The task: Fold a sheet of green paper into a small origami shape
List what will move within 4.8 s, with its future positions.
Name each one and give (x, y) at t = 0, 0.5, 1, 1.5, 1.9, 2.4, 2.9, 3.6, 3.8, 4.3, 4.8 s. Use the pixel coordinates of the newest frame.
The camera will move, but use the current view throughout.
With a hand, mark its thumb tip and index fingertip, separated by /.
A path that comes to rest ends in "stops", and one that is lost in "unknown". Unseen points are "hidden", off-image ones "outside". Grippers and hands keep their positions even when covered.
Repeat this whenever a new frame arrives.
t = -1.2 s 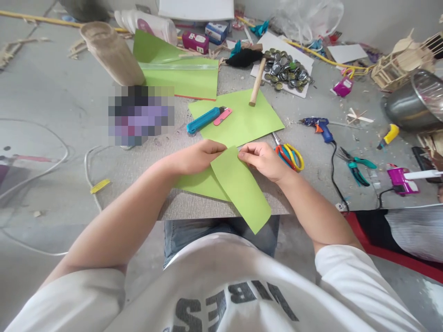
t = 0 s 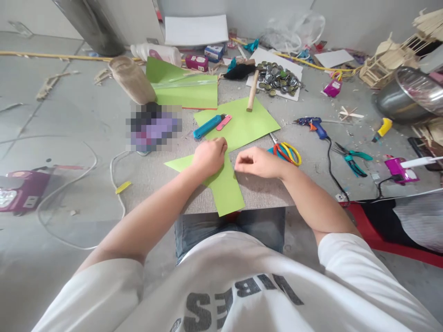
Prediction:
small pink folding knife: (224, 123) (222, 126) (224, 128) (231, 153) (230, 151) (230, 153) (233, 153) (229, 179) (229, 186) (236, 165) (232, 174)
left hand: (222, 147)/(224, 151) (229, 152)/(230, 155) (236, 178)/(231, 166) (228, 180)/(223, 166) (226, 178)/(223, 154) (220, 167)/(224, 154) (229, 153)/(230, 156) (232, 163)/(232, 155) (232, 164)/(232, 154) (230, 161)/(230, 153) (227, 158)/(230, 155)
right hand: (231, 168)/(237, 170) (228, 123)/(223, 124) (231, 127)/(228, 129) (236, 152)/(233, 152) (235, 150)/(232, 152) (236, 152)/(232, 155) (236, 153)/(234, 158) (231, 173)/(231, 177) (231, 179)/(232, 184) (238, 167)/(240, 171) (236, 173)/(239, 177)

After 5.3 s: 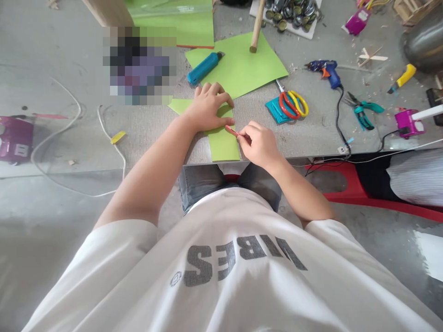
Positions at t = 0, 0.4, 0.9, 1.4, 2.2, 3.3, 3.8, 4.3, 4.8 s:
green origami paper: (219, 136) (218, 134) (218, 134) (220, 134) (219, 139) (220, 124) (216, 121) stops
small pink folding knife: (233, 132) (229, 141) (227, 151) (231, 167) (233, 169) (228, 115) (222, 96) (228, 92) (223, 117)
left hand: (235, 120)/(234, 107) (237, 120)/(234, 107) (233, 124)/(233, 108) (237, 122)/(234, 106) (225, 123)/(221, 116) (236, 155)/(221, 107) (236, 154)/(226, 116) (232, 139)/(222, 112) (225, 123)/(217, 107)
right hand: (238, 136)/(239, 142) (234, 144)/(234, 150) (233, 153)/(233, 162) (240, 168)/(238, 172) (241, 166)/(238, 170) (232, 115)/(235, 119) (224, 98)/(230, 100) (228, 96)/(232, 99) (229, 114)/(226, 118)

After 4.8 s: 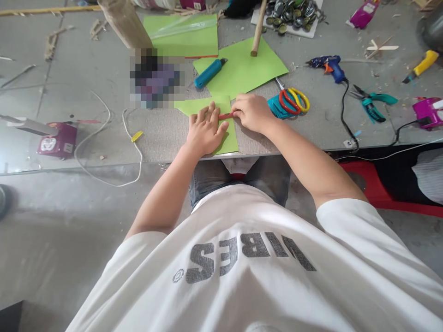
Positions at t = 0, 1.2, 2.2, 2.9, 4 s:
green origami paper: (220, 122) (220, 120) (217, 123) (213, 118) (234, 129)
small pink folding knife: (227, 116) (245, 88) (238, 83) stops
left hand: (228, 121)/(222, 108) (211, 125)/(214, 105) (206, 129)/(203, 112) (197, 130)/(196, 115) (232, 141)/(226, 117)
right hand: (233, 114)/(230, 117) (241, 97)/(243, 97) (223, 113)/(229, 117) (217, 150)/(207, 150) (239, 114)/(242, 98)

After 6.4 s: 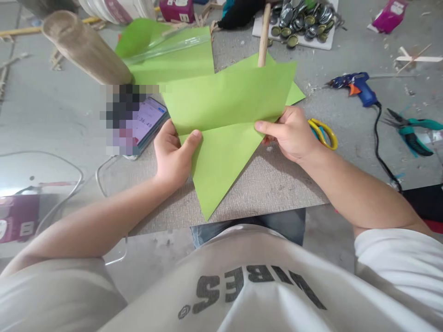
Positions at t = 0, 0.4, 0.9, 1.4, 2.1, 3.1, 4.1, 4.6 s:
green origami paper: (225, 127) (225, 130) (228, 131) (230, 141) (232, 147) (267, 218) (261, 187) (260, 189)
left hand: (203, 131)/(191, 125) (204, 138)/(190, 123) (206, 134)/(194, 127) (206, 136)/(194, 131) (205, 135)/(194, 132) (226, 159)/(256, 183) (248, 155)/(239, 163) unknown
right hand: (249, 130)/(255, 123) (253, 126)/(259, 122) (258, 121)/(266, 120) (256, 119)/(270, 120) (263, 109)/(266, 118) (298, 158)/(293, 158) (240, 161)/(265, 159) (242, 153)/(259, 159)

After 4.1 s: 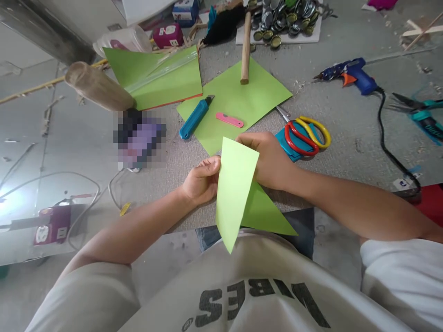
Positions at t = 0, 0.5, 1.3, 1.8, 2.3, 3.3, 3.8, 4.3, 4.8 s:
green origami paper: (241, 192) (242, 194) (247, 195) (251, 201) (243, 206) (250, 203) (242, 199) (239, 197) (240, 196)
right hand: (214, 168)/(242, 164) (222, 160)/(239, 164) (227, 167)/(248, 167) (213, 170)/(244, 171) (224, 186)/(246, 174) (229, 167)/(245, 156) (223, 169)/(238, 164) (220, 170)/(237, 166) (222, 163)/(234, 162)

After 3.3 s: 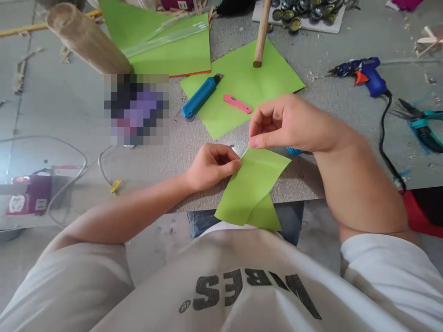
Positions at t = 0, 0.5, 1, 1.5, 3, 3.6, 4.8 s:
green origami paper: (252, 189) (244, 185) (241, 183) (242, 182) (253, 185) (252, 175) (243, 126)
left hand: (247, 167)/(236, 170) (240, 160)/(233, 164) (241, 157)/(231, 161) (244, 156)/(231, 160) (253, 172)/(238, 176) (254, 166)/(234, 168) (229, 125)/(216, 137)
right hand: (237, 150)/(253, 141) (227, 153)/(243, 150) (224, 154)/(241, 152) (228, 146)/(240, 147) (250, 142)/(246, 159) (243, 147)/(253, 146) unknown

